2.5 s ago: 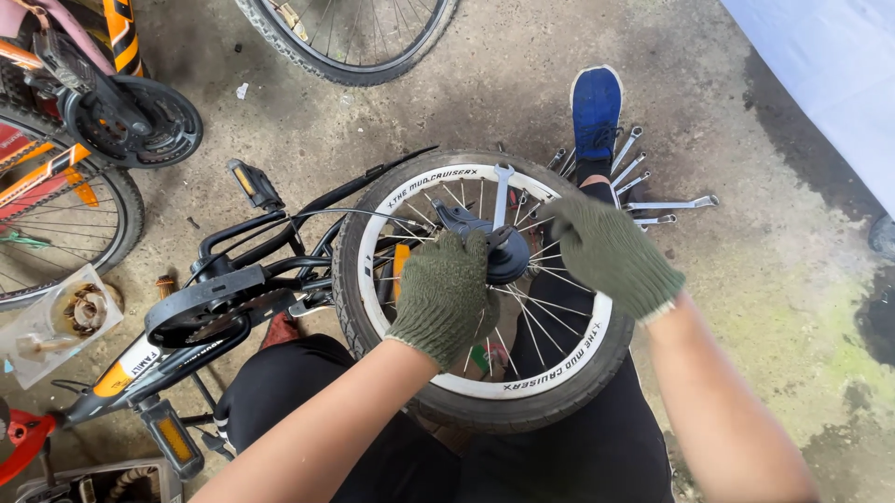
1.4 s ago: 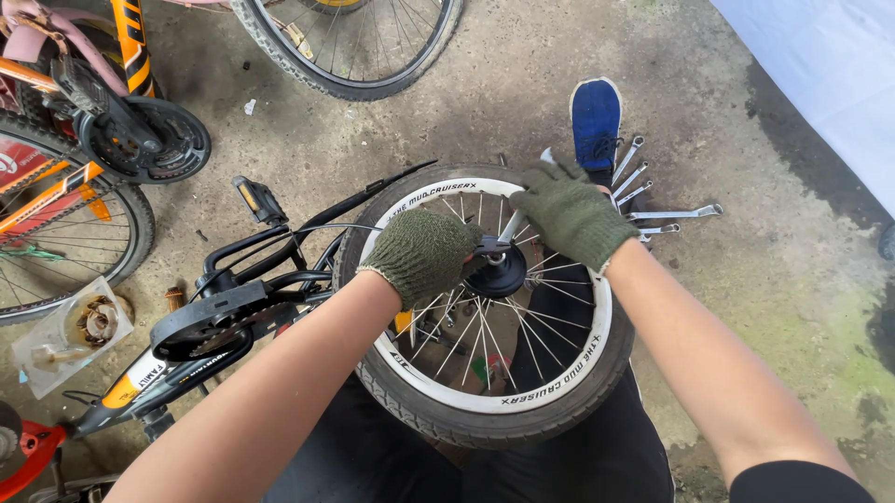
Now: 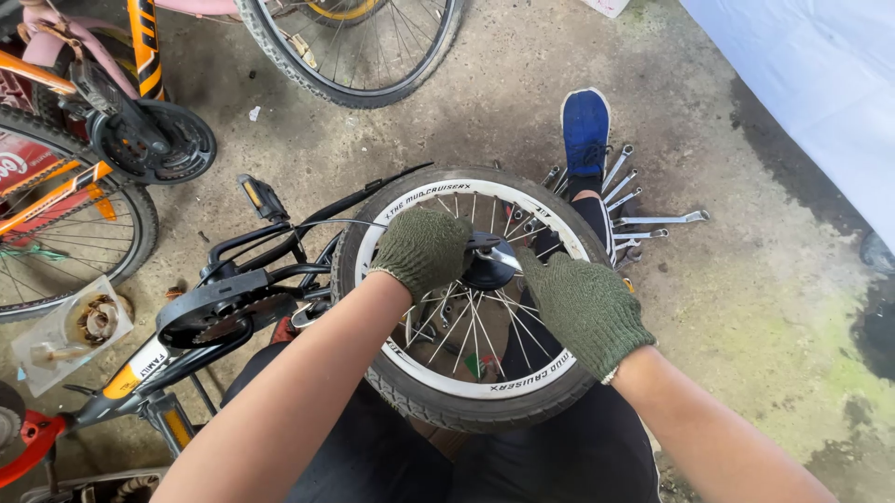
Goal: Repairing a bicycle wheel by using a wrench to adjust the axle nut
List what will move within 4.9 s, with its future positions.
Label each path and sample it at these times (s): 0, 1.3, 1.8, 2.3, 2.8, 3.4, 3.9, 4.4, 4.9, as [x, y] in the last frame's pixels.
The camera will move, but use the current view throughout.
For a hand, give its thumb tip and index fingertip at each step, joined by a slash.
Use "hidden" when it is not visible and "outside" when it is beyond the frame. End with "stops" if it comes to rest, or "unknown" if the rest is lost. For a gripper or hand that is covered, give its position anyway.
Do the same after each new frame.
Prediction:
silver combination wrench: [531, 272] [537, 254] [539, 253] [546, 251] [505, 220] [491, 224] [461, 210] [470, 191] [434, 206]
left hand: [460, 249]/[452, 239] [460, 246]/[453, 238] [463, 253]/[455, 240] [462, 252]/[454, 243] [465, 253]/[456, 247] [461, 250]/[455, 247] [467, 242]/[476, 223] [465, 232]/[477, 223] [465, 239]/[465, 232]
right hand: [545, 291]/[542, 270] [544, 259]/[530, 242] [551, 247]/[532, 216] [584, 234]/[584, 200] [512, 175]/[505, 152] [471, 213]/[500, 212] [454, 217]/[465, 214] [452, 202]/[462, 196] [440, 177]/[450, 199]

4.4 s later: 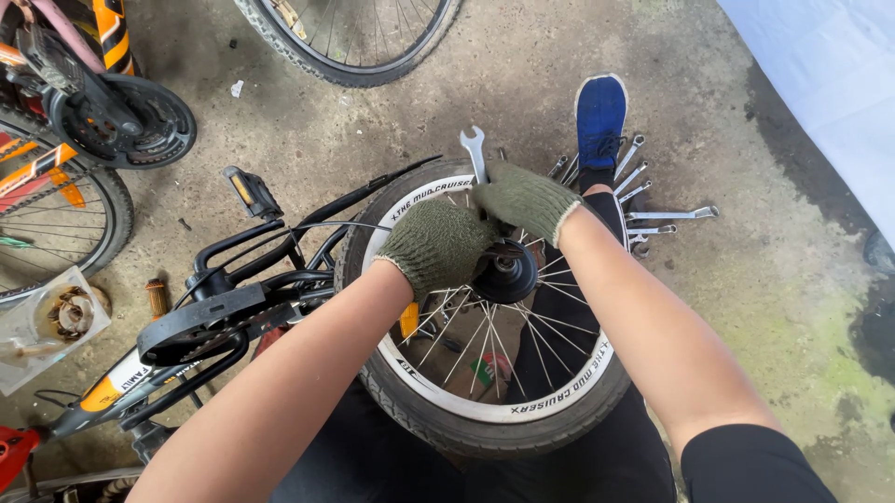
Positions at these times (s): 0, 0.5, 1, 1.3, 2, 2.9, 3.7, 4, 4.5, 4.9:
silver combination wrench: [484, 184] [444, 200] [443, 201] [429, 210] [433, 234] [462, 243] [462, 245] [460, 244] [458, 247] [458, 253]
red-handled pliers: [489, 251] [485, 247] [478, 259] [472, 251] [460, 235] [505, 210] [535, 220] [538, 227] [541, 234] [540, 242]
left hand: [482, 234]/[493, 224] [480, 241]/[480, 232] [481, 261]/[477, 237] [473, 277]/[487, 224] [436, 241]/[431, 229] [441, 248]/[435, 228] [437, 250]/[434, 230] [438, 249]/[435, 228] [440, 256]/[431, 237] [436, 265]/[426, 245]
right hand: [464, 197]/[473, 189] [452, 171]/[460, 191] [463, 291]/[461, 197] [476, 293]/[461, 219] [447, 265]/[443, 217] [502, 177]/[503, 164] [564, 172]/[545, 170] [572, 173]/[563, 175] [614, 192]/[593, 184] [608, 199]/[593, 206]

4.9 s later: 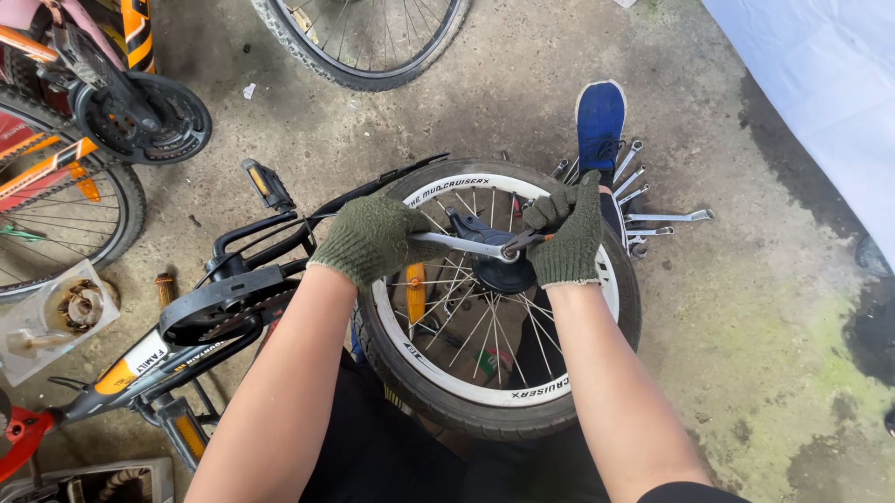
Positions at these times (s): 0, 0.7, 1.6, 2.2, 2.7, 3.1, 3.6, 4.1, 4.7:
silver combination wrench: [457, 243] [474, 281] [522, 305] [524, 315] [530, 313] [530, 313] [530, 313] [530, 313] [559, 300]
red-handled pliers: [536, 236] [533, 238] [533, 237] [528, 239] [533, 239] [560, 219] [568, 211] [572, 216] [575, 218]
left hand: [437, 254]/[427, 236] [460, 311]/[454, 286] [564, 367]/[555, 340] [538, 371]/[539, 329] [523, 296]/[508, 282] [573, 243]/[559, 202] [584, 238]/[566, 218] [605, 242]/[560, 233] [599, 236]/[577, 218]
right hand: [601, 195]/[587, 201] [598, 204]/[588, 212] [596, 181]/[579, 219] [594, 183]/[577, 220] [606, 219]/[590, 213] [603, 194]/[575, 182] [605, 184]/[561, 204] [504, 320]/[536, 299] [523, 306]/[534, 303]

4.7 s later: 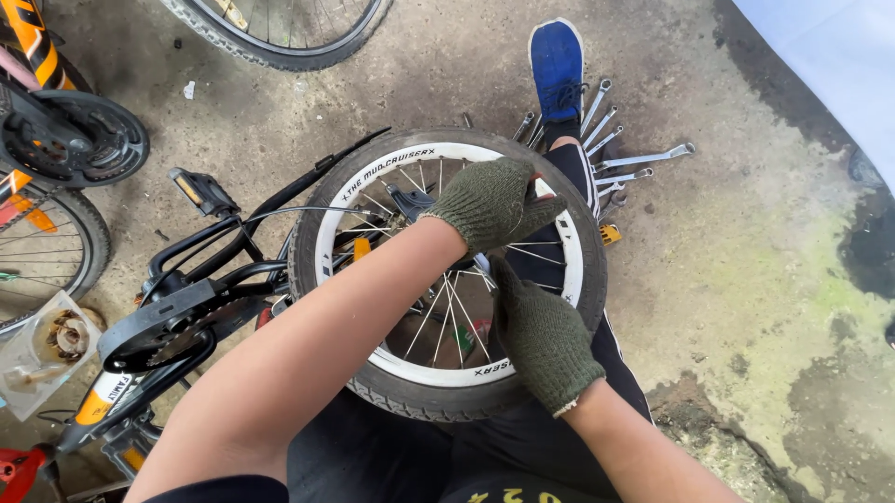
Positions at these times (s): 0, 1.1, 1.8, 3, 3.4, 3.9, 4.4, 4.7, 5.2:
silver combination wrench: [496, 291] [529, 278] hidden [473, 184] [459, 168] [328, 195] [409, 302] [486, 280] [534, 231]
red-handled pliers: [529, 191] hidden hidden [400, 188] [370, 180] [396, 190] [420, 199] [452, 227] [444, 228]
left hand: [555, 208]/[533, 190] [561, 231]/[537, 230] [566, 249]/[547, 233] [438, 163]/[452, 172] [388, 174]/[402, 180] [277, 119]/[303, 126] [425, 209]/[437, 189] [438, 231]/[471, 199] [467, 237]/[467, 204]
right hand: [480, 294]/[497, 287] [530, 302]/[533, 294] [568, 228]/[575, 213] [494, 156]/[475, 122] [440, 127]/[452, 102] [340, 184]/[308, 156] [486, 348]/[457, 342] [558, 320]/[545, 297] [603, 279]/[590, 245]

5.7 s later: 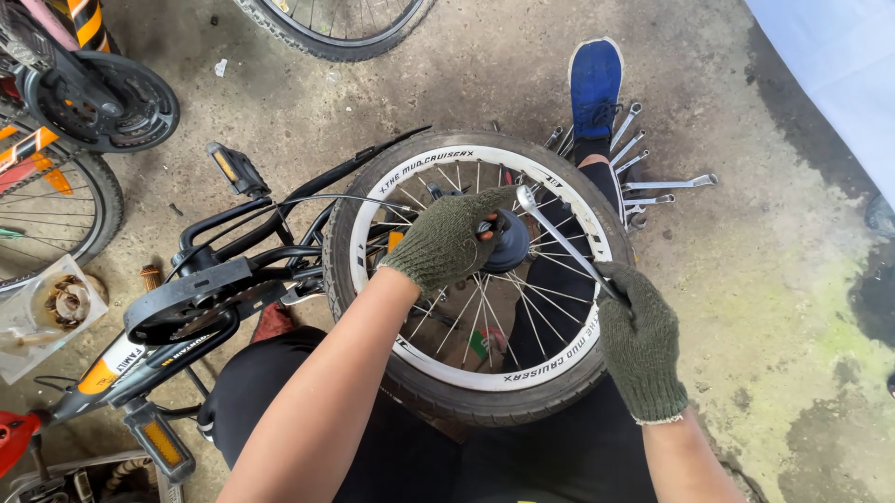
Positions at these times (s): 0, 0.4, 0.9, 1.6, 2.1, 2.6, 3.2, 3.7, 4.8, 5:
silver combination wrench: [572, 250] [575, 247] [572, 245] [547, 222] [541, 205] [542, 204] [536, 218] [531, 213] [556, 185] [511, 190]
red-handled pliers: [488, 228] [483, 226] [477, 221] [461, 236] [469, 233] [466, 228] [463, 220] [463, 216] [465, 217] hidden
left hand: [505, 234]/[506, 208] [499, 236]/[503, 202] [483, 232]/[503, 183] [484, 251]/[484, 187] [472, 255]/[482, 184] [464, 257]/[463, 208] [456, 236]/[461, 202] [458, 231]/[456, 208] stops
right hand: [607, 299]/[600, 267] [602, 297]/[598, 269] [589, 285]/[594, 271] [533, 241]/[534, 244] [533, 229]/[537, 235] [532, 231]/[542, 238] [530, 237]/[536, 250] [528, 235]/[549, 249] [522, 230]/[541, 179] [496, 229]/[507, 194]

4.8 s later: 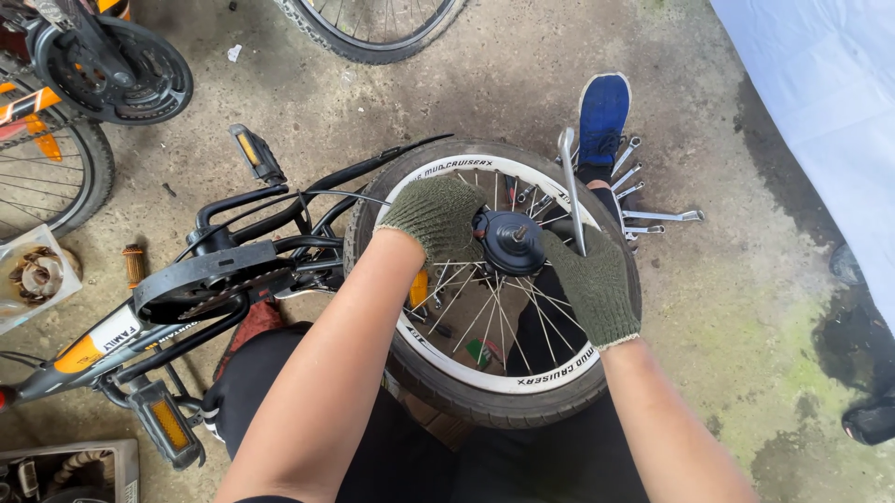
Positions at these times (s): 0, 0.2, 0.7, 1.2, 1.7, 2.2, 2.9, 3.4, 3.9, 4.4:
silver combination wrench: [575, 207] [531, 207] [513, 211] [514, 206] [516, 207] [514, 208] [510, 209] [513, 211] [539, 211] [576, 266]
red-handled pliers: [477, 229] hidden hidden hidden hidden [479, 232] [439, 223] [447, 229] [459, 236] [480, 221]
left hand: [472, 246]/[462, 222] [474, 247]/[462, 223] [468, 240]/[463, 218] [484, 237]/[472, 215] [489, 245]/[475, 220] [473, 236]/[477, 213] [458, 223]/[433, 209] [447, 250]/[451, 228] [453, 251]/[457, 224] [495, 240]/[497, 173]
right hand: [538, 246]/[560, 200] [514, 243]/[527, 211] [513, 243]/[520, 223] [512, 240]/[522, 220] [512, 242]/[524, 220] [510, 247]/[520, 226] [504, 240]/[513, 220] [498, 260]/[508, 204] [517, 238]/[539, 206] [591, 298]/[596, 282]

